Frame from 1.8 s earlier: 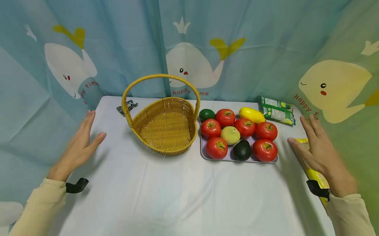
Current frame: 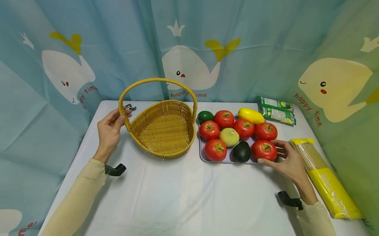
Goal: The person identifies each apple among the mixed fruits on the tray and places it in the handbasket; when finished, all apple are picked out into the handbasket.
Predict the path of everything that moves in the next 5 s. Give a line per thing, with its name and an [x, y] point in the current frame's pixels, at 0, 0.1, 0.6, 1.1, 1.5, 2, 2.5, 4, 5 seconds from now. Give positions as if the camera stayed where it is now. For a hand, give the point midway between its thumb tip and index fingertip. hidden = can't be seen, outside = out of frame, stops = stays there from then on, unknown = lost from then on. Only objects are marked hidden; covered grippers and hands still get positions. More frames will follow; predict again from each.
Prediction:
red apple: [264, 151] [264, 151] [270, 152] [271, 146] [257, 138] [242, 134] [224, 131] [186, 132] [171, 123]
right hand: [274, 150] [274, 150] [278, 150] [279, 142] [266, 136] [250, 132] [232, 128] [193, 130] [177, 121]

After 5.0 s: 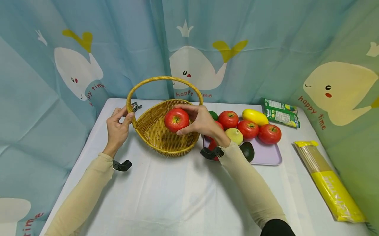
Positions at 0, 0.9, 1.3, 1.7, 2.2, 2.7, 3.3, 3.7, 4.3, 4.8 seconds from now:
red apple: [177, 121] [165, 115] [161, 116] stops
right hand: [183, 119] [171, 115] [167, 116] [167, 115] [168, 116] stops

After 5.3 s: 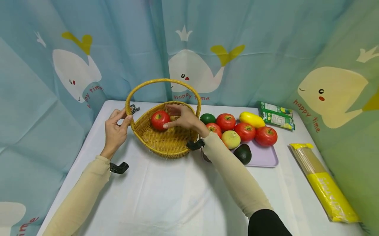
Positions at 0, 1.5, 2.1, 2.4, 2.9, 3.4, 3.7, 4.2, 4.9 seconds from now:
red apple: [222, 148] [222, 148] [218, 151] [217, 152] [217, 152] [216, 152] [217, 153] [215, 152] [211, 146]
right hand: [173, 116] [220, 151] [223, 154] [223, 154] [222, 154] [221, 153] [221, 153] [222, 151] [216, 145]

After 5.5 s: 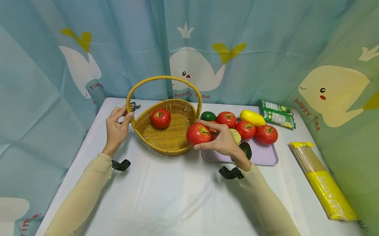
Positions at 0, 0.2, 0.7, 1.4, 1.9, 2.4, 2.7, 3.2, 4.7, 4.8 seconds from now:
red apple: [198, 135] [194, 132] [188, 126] [184, 119] [179, 115] [175, 111] [176, 109] [176, 109] [177, 115] [177, 115]
right hand: [204, 133] [199, 130] [191, 123] [186, 118] [182, 114] [179, 110] [180, 109] [181, 108] [181, 114] [182, 113]

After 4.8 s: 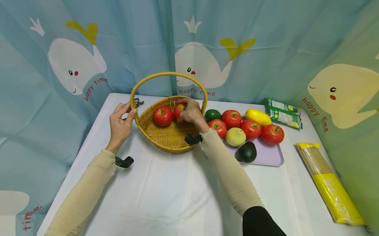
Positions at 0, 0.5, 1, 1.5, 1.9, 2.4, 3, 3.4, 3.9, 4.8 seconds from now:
right hand: [186, 111] [185, 109] [186, 116] [226, 119] [256, 121] [286, 124] [286, 129] [283, 131] [281, 131] [288, 132]

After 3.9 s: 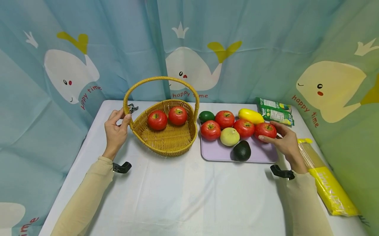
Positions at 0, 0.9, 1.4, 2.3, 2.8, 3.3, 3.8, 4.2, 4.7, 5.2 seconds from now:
red apple: [265, 132] [271, 133] [269, 131] [257, 125] [247, 125] [237, 126] [223, 126] [210, 126] [193, 127] [182, 125]
right hand: [273, 129] [279, 129] [280, 126] [263, 122] [253, 121] [242, 122] [226, 124] [214, 123] [196, 125] [186, 123]

